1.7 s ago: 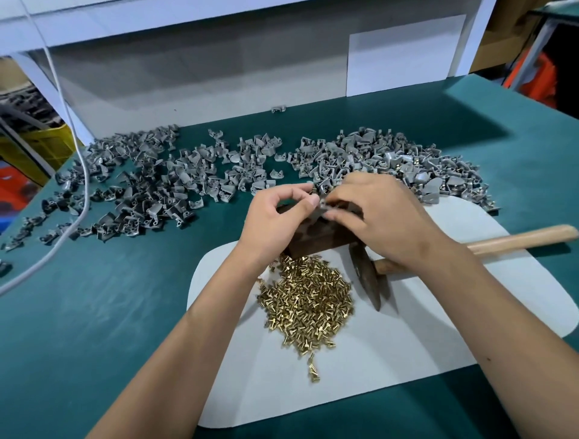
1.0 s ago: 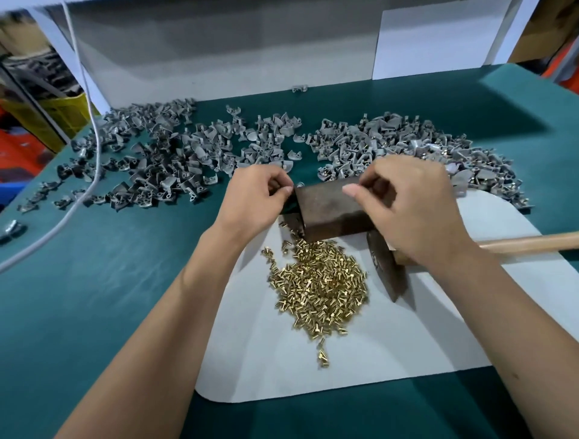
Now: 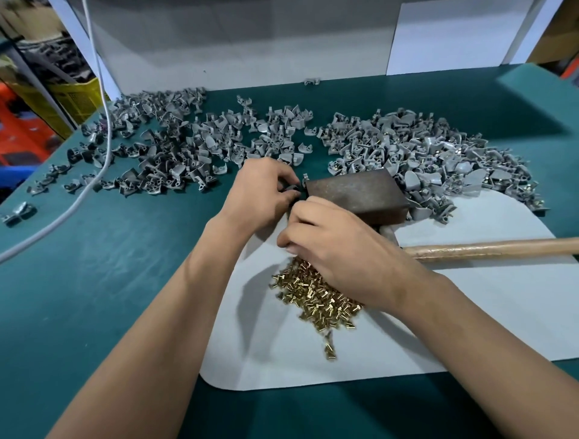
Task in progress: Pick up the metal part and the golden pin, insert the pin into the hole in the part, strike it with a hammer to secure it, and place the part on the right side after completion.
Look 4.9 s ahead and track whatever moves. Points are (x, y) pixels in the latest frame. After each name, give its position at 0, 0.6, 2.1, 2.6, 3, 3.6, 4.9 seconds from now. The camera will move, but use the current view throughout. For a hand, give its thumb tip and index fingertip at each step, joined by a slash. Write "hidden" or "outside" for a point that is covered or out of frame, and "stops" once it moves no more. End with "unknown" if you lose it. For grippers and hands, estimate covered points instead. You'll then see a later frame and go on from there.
small gray metal part: (299, 189) (337, 161) (307, 178) (298, 174) (291, 171) hidden (334, 165)
small golden pin: hidden (343, 173) hidden hidden hidden hidden (357, 174)
left hand: (293, 190)/(294, 185) (332, 160)/(334, 151) (303, 162)/(309, 157) (293, 188)/(314, 161) (302, 179)/(296, 161) (275, 180)/(253, 176) (334, 175)/(338, 151)
right hand: (289, 242)/(284, 242) (351, 172)/(354, 165) (419, 155)/(412, 148) (405, 167)/(403, 158) (394, 166)/(396, 155) (390, 164)/(391, 154) (366, 175)/(367, 163)

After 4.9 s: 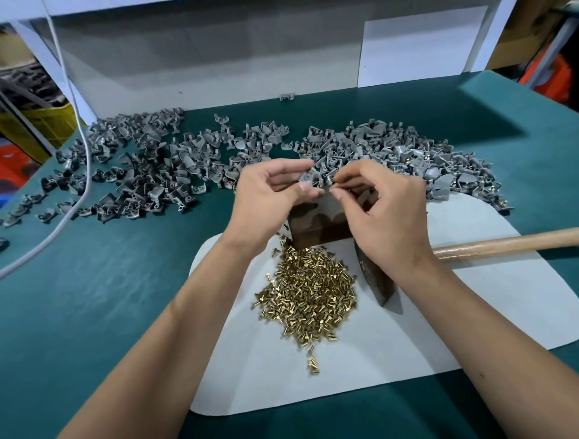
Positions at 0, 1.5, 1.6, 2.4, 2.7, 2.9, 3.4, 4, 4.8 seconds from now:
small gray metal part: (308, 179) (326, 195) (327, 193) (338, 179) (340, 183) (341, 186) (339, 189) (336, 188) (332, 203)
small golden pin: (329, 187) (330, 194) (330, 192) (340, 180) hidden hidden hidden (342, 187) (330, 200)
left hand: (309, 189)/(311, 166) (339, 209)/(319, 194) (341, 209)/(321, 192) (338, 195)/(331, 179) (338, 194)/(336, 185) (337, 197)/(338, 189) (336, 201)/(334, 192) (343, 203)/(339, 180) (326, 205)/(327, 195)
right hand: (338, 188)/(338, 176) (339, 195)/(336, 185) (339, 195)/(336, 179) (351, 179)/(348, 178) (353, 181)/(350, 180) (352, 185)/(348, 183) (349, 188)/(343, 188) (350, 184)/(347, 179) (378, 247)/(383, 241)

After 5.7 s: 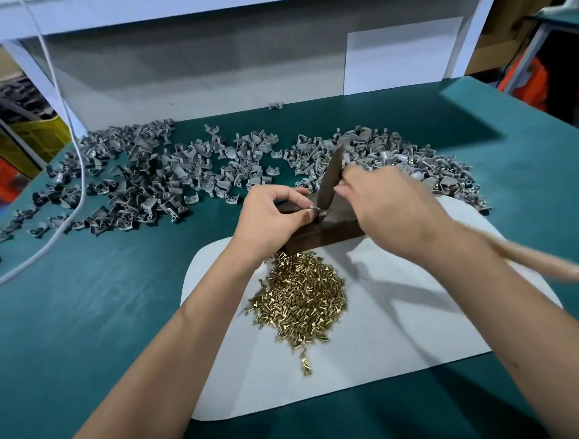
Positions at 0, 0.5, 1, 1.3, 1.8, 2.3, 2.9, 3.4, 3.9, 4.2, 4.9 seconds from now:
hammer with wooden handle: (452, 231) (467, 219) (453, 243) (453, 233) (444, 221) (465, 231) (449, 255) stops
small gray metal part: (318, 211) (321, 209) (318, 213) (319, 212) (320, 209) (316, 207) (322, 208) (354, 186) hidden hidden hidden
small golden pin: hidden hidden (316, 387) (316, 387) (316, 387) (316, 387) (316, 387) (316, 387) (316, 387) (309, 390) (312, 263)
left hand: (312, 216)/(312, 212) (313, 216)/(313, 212) (312, 217)/(313, 211) (312, 217)/(312, 211) (314, 215)/(312, 210) (308, 210)/(311, 210) (315, 206)/(319, 209) (254, 208)/(260, 193) (250, 208)/(254, 199) (247, 208)/(254, 202) (252, 194)/(259, 190)
right hand: (338, 177)/(345, 187) (351, 161)/(359, 172) (336, 184)/(348, 194) (334, 181)/(349, 191) (339, 166)/(350, 175) (373, 255)/(375, 240) (320, 213)/(317, 201) (353, 177)/(369, 191) (307, 385)/(303, 360) (305, 392)/(302, 381) (273, 328)/(274, 324)

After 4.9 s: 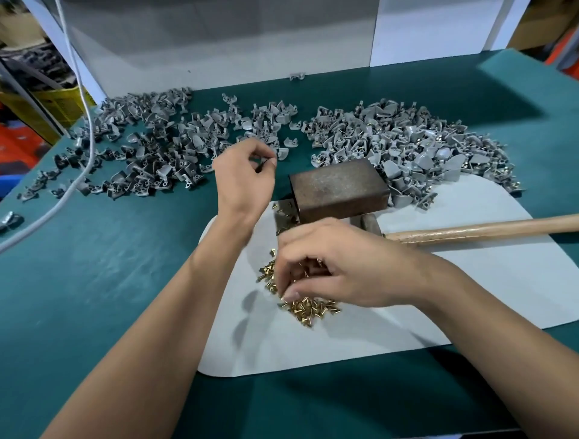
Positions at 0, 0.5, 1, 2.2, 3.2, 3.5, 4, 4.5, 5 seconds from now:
hammer with wooden handle: (470, 233) (470, 233) (470, 233) (470, 233) (470, 233) (470, 233) (470, 233) (488, 217) (480, 175)
small gray metal part: (269, 163) (306, 148) (340, 168) (344, 175) (346, 169) (345, 172) (345, 174) (341, 183) (342, 183)
small golden pin: (328, 233) (333, 162) (349, 165) (351, 174) hidden hidden (344, 171) (339, 179) (339, 180)
left hand: (269, 163)/(276, 159) (317, 158)/(306, 139) (347, 188)/(343, 159) (352, 192)/(348, 166) (349, 190)/(343, 166) (349, 194)/(344, 170) (340, 178)/(341, 168) (333, 188)/(329, 180) (332, 189)/(329, 185)
right hand: (285, 294)/(286, 291) (343, 166)/(337, 161) (355, 166)/(360, 148) (361, 171)/(358, 161) (358, 168)/(352, 167) (355, 171)/(350, 170) (365, 170)/(373, 179) (398, 234)/(397, 228) (380, 117)/(376, 132)

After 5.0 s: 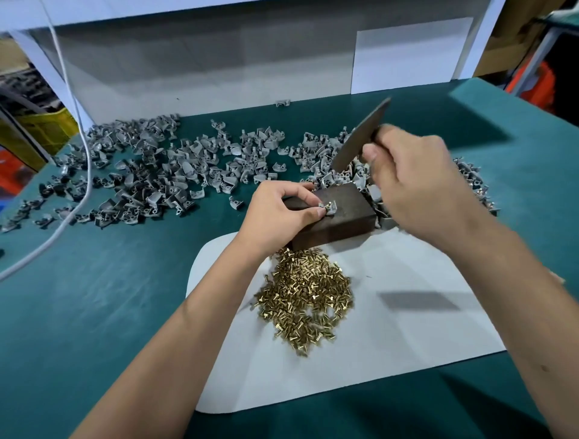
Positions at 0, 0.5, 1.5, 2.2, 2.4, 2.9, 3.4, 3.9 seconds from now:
hammer with wooden handle: (457, 204) (463, 217) (486, 207) (460, 224) (483, 204) (469, 222) (459, 241) (459, 241)
left hand: (320, 214)/(318, 210) (320, 215)/(319, 208) (321, 215)/(320, 210) (322, 215)/(321, 209) (322, 214)/(321, 208) (317, 211)/(320, 206) (320, 210)/(323, 207) (315, 190)/(323, 189)
right hand: (364, 149)/(361, 162) (339, 177)/(347, 187) (361, 155)/(368, 165) (349, 164)/(360, 175) (353, 154)/(363, 164) (367, 226)/(375, 223) (342, 207)/(348, 200) (336, 186)/(363, 196)

